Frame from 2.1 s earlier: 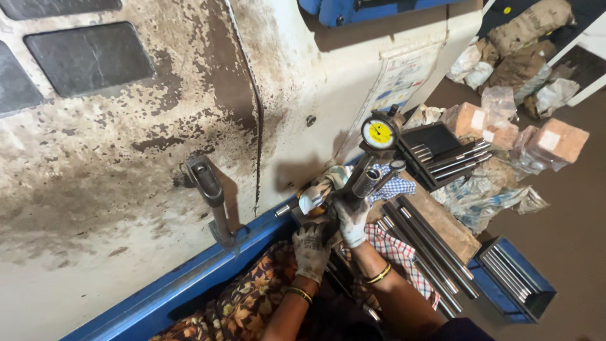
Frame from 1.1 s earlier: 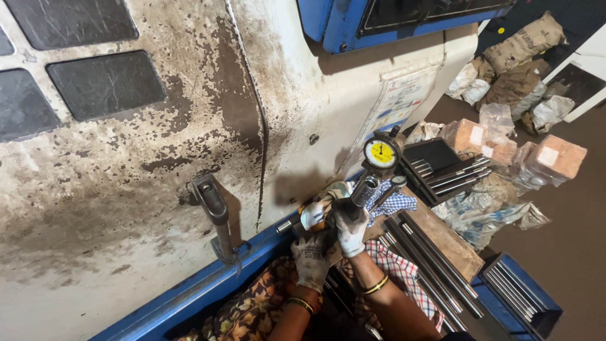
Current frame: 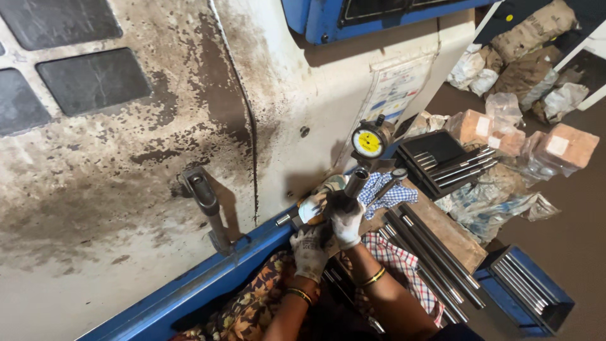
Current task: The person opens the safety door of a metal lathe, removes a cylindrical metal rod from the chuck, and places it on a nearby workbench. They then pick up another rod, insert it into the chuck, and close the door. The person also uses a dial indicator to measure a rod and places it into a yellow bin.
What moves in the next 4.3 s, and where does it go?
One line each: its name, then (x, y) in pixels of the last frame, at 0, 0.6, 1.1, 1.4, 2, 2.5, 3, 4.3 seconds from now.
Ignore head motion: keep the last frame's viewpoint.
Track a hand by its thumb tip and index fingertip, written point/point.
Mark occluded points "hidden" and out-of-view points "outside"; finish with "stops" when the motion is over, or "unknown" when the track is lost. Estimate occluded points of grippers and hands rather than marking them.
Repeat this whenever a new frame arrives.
dark hollow metal rod with machined ends: (348, 194) (331, 219) (326, 230) (326, 228) (354, 214) (363, 214) (358, 213) (351, 220)
bore gauge with white dial: (384, 189) (384, 189) (394, 181) (399, 181) (469, 150) (490, 126) (442, 124) (419, 132)
left hand: (333, 238)/(326, 220) (329, 248)/(317, 231) (328, 249)/(318, 234) (329, 247)/(319, 235) (352, 235)/(330, 208) (356, 191)/(355, 170) (352, 185)/(360, 175) (346, 186)/(358, 185)
right hand: (328, 198)/(330, 191) (386, 194)/(389, 189) (383, 174)/(393, 180) (389, 170)/(393, 179) (468, 152)/(465, 149) (496, 119)/(491, 112) (445, 116)/(449, 96) (405, 136)/(413, 103)

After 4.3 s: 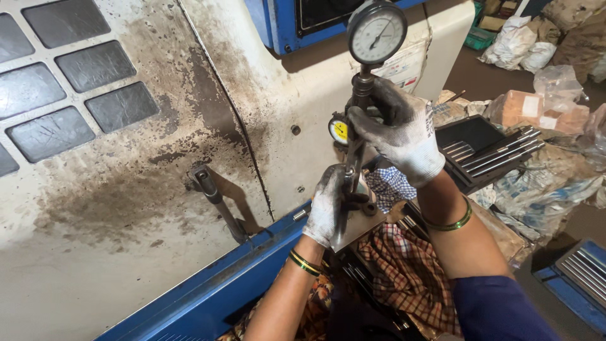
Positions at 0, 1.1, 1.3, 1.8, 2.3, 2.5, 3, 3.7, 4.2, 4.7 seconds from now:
dark hollow metal rod with machined ends: (345, 204) (345, 204) (344, 201) (345, 193) (338, 190) (334, 197) (326, 217) (265, 223) outside outside
bore gauge with white dial: (360, 109) (363, 107) (375, 102) (451, 112) (417, 165) (413, 169) (411, 168) (404, 175) hidden hidden
left hand: (336, 172)/(350, 171) (338, 169)/(350, 168) (332, 167)/(351, 169) (344, 177)/(346, 168) (348, 199)/(353, 184) (343, 213)/(349, 201) (344, 232)/(335, 218) (320, 224)/(312, 217) (164, 312)/(160, 306) outside
right hand: (353, 115)/(356, 85) (355, 113)/(359, 84) (371, 104)/(374, 75) (449, 109)/(452, 106) (405, 163)/(409, 164) (401, 164)/(409, 166) (397, 166)/(410, 165) (348, 222)/(347, 206) (195, 314)/(168, 292) outside

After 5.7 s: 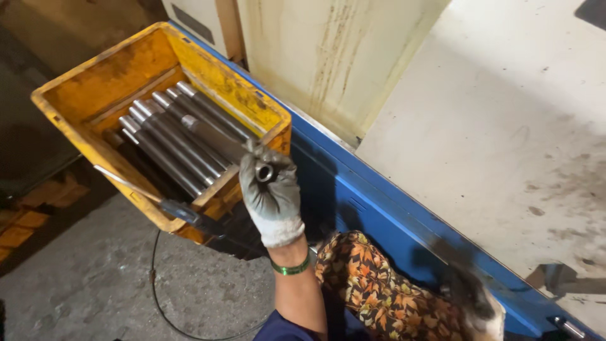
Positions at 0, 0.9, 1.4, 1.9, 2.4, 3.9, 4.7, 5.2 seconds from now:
dark hollow metal rod with machined ends: (225, 147) (248, 179) (243, 180) (250, 181) (220, 163) (221, 120) (230, 137) hidden
left hand: (242, 164)/(247, 149) (281, 203)/(240, 188) (278, 174)/(271, 163) (293, 184)/(273, 168) (270, 174)/(256, 159) (269, 169)/(234, 130) (278, 174)/(247, 152) (552, 317)/(573, 284)
right hand: (462, 288)/(452, 266) outside/(513, 316) outside/(525, 336) (478, 325)/(474, 306) (312, 203)/(303, 168) (253, 153)/(255, 144) (361, 231)/(364, 203) outside

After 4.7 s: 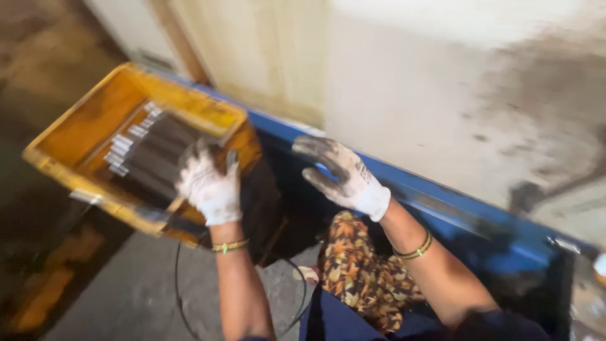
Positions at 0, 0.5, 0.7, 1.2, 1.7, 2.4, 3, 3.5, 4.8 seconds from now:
left hand: (238, 154)/(204, 139) (492, 208)/(496, 171) (537, 208)/(547, 171) (541, 189)/(538, 180) (571, 187)/(569, 177) (563, 190)/(558, 185) (561, 196)/(557, 181) (558, 195)/(551, 184) (549, 190)/(543, 183)
right hand: (307, 175)/(298, 148) (547, 222)/(569, 202) outside outside outside outside outside outside outside

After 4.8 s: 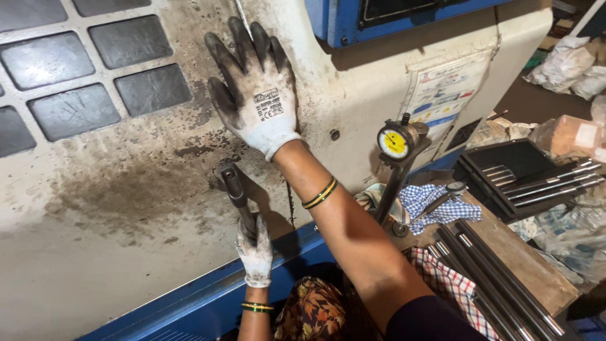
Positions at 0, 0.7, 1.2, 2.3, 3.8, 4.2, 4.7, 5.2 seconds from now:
right hand: (216, 83)/(211, 32) (219, 79)/(215, 29) (222, 77)/(218, 28) (224, 78)/(228, 35) (223, 84)/(231, 55) (222, 83)/(232, 60) (225, 84)/(233, 66) (223, 83)/(227, 44)

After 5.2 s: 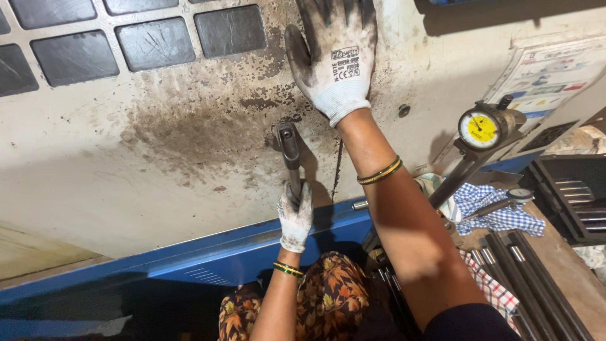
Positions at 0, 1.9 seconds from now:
left hand: (308, 189)/(298, 182) (271, 221)/(240, 211)
right hand: (293, 37)/outside (297, 39)/(313, 25)

